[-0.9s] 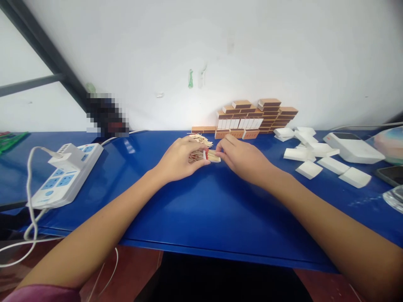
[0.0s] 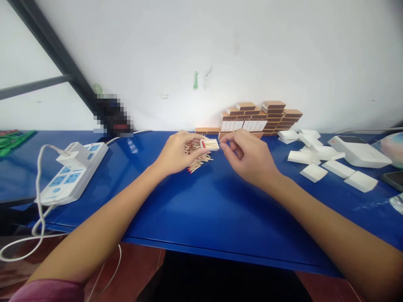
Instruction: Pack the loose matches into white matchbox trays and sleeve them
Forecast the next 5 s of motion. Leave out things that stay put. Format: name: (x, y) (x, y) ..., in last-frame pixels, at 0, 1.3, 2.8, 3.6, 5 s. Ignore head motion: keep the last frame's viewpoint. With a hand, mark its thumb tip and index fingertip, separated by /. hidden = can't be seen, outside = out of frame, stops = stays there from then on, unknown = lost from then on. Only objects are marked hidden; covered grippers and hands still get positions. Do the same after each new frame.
white matchbox tray: (210, 144) (215, 153) (209, 147) (227, 161) (235, 169)
small bunch of red-tipped matches: (211, 144) (216, 152) (215, 171) (232, 164) (236, 179)
single red-tipped match: hidden hidden (216, 174) (219, 187) (219, 187)
left hand: (208, 152)/(207, 141) (211, 160)/(212, 147) (206, 153)/(206, 141) (220, 167)/(223, 159) (234, 177)/(234, 170)
right hand: (225, 147)/(221, 147) (224, 152)/(224, 153) (222, 167)/(224, 170) (244, 163)/(246, 165) (241, 175)/(240, 177)

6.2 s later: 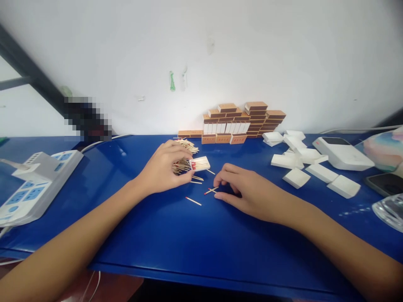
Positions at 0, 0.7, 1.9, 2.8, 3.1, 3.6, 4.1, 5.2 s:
white matchbox tray: (200, 164) (202, 168) (212, 181) (212, 180) (212, 179) (213, 181) (213, 175) (193, 152)
small bunch of red-tipped matches: (212, 190) (215, 190) (213, 180) (214, 179) (214, 178) (215, 180) (214, 175) hidden
left hand: (194, 172)/(197, 164) (195, 177)/(197, 167) (204, 188)/(211, 180) (206, 184)/(212, 176) (206, 184)/(212, 175) (205, 188)/(210, 175) (203, 180)/(207, 171) (186, 160)/(187, 150)
right hand: (218, 194)/(217, 191) (223, 187)/(227, 194) (221, 178)/(223, 182) (221, 180)/(221, 183) (221, 180)/(220, 182) (220, 181)/(222, 183) (224, 172)/(222, 168) (193, 191)/(200, 181)

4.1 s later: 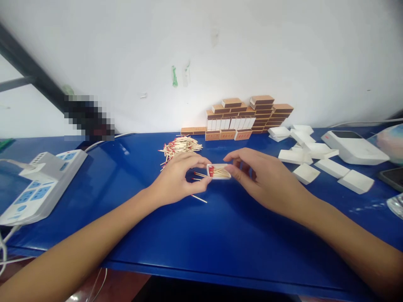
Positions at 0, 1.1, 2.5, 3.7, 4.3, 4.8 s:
white matchbox tray: (219, 171) (197, 148) (214, 171) (218, 182) stops
a few red-tipped matches: (200, 176) (199, 178) (213, 170) (217, 180) stops
left hand: (208, 176)/(212, 167) (190, 156)/(191, 146) (205, 177)/(208, 167) (210, 188)/(212, 178) stops
right hand: (230, 167)/(227, 164) (198, 187)/(205, 177) (222, 168)/(224, 172) (217, 182)/(223, 182) (218, 182)/(224, 185) (220, 180)/(222, 181)

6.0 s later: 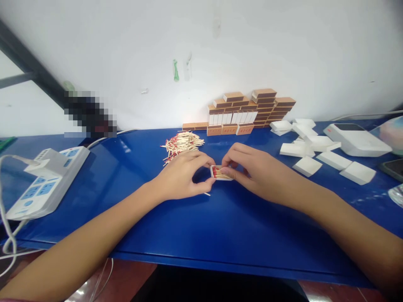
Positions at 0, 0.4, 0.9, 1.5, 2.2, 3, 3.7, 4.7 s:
white matchbox tray: (221, 173) (211, 157) (212, 160) (218, 168) (221, 173) (221, 178) stops
single red-tipped match: (206, 194) (206, 194) (205, 194) (217, 166) hidden hidden hidden hidden
left hand: (212, 179)/(214, 170) (203, 164)/(203, 155) (203, 165)/(204, 158) (210, 175)/(214, 163) (213, 180)/(216, 169) (213, 184)/(216, 175) (213, 186)/(216, 176) (212, 187)/(216, 178)
right hand: (223, 168)/(225, 171) (218, 179)/(221, 179) (213, 188)/(218, 195) (225, 171)/(228, 174) (228, 174)/(229, 174) (230, 175)/(232, 177) stops

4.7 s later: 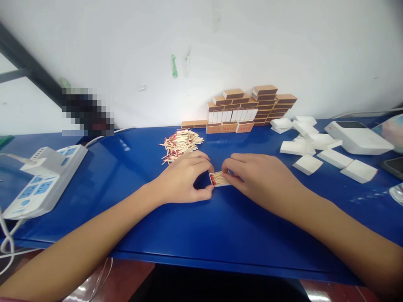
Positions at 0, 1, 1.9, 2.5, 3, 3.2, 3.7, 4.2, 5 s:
white matchbox tray: (220, 179) (221, 180) (218, 173) (184, 136) (186, 139) (191, 143) (214, 164) (214, 168) (212, 161)
pinch of red-tipped matches: hidden hidden hidden (177, 169) (182, 176) (190, 180) (217, 159) (215, 167) (213, 160)
left hand: (211, 186)/(215, 177) (219, 189)/(218, 179) (213, 180)/(213, 170) (179, 143)/(179, 136) (182, 146)/(182, 138) (186, 151)/(188, 140) (209, 173)/(210, 161) (213, 176)/(212, 165) (209, 169)/(208, 160)
right hand: (228, 172)/(231, 177) (227, 177)/(234, 183) (233, 157)/(233, 163) (183, 172)/(184, 173) (185, 174)/(190, 177) (194, 180)/(199, 184) (225, 159)/(229, 160) (222, 170)/(226, 173) (227, 161)/(228, 164)

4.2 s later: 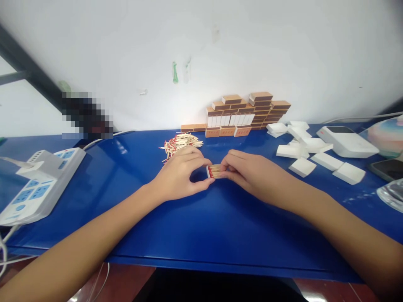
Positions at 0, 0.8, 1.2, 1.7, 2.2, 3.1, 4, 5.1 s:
white matchbox tray: (216, 171) (214, 164) (215, 166) (215, 164) (212, 159) (212, 149) (211, 150) hidden
orange-brown matchbox sleeve: (281, 104) (281, 104) (281, 104) (281, 104) (265, 116) (231, 143) (219, 146) (201, 129)
left hand: (214, 179)/(214, 168) (210, 171)/(210, 162) (212, 175)/(210, 164) (210, 173)/(209, 160) (208, 169)/(208, 157) (206, 160)/(206, 145) (210, 164)/(208, 146) (200, 141)/(197, 128)
right hand: (223, 173)/(227, 176) (228, 164)/(229, 167) (247, 146)/(251, 150) (292, 107)/(293, 112) unknown

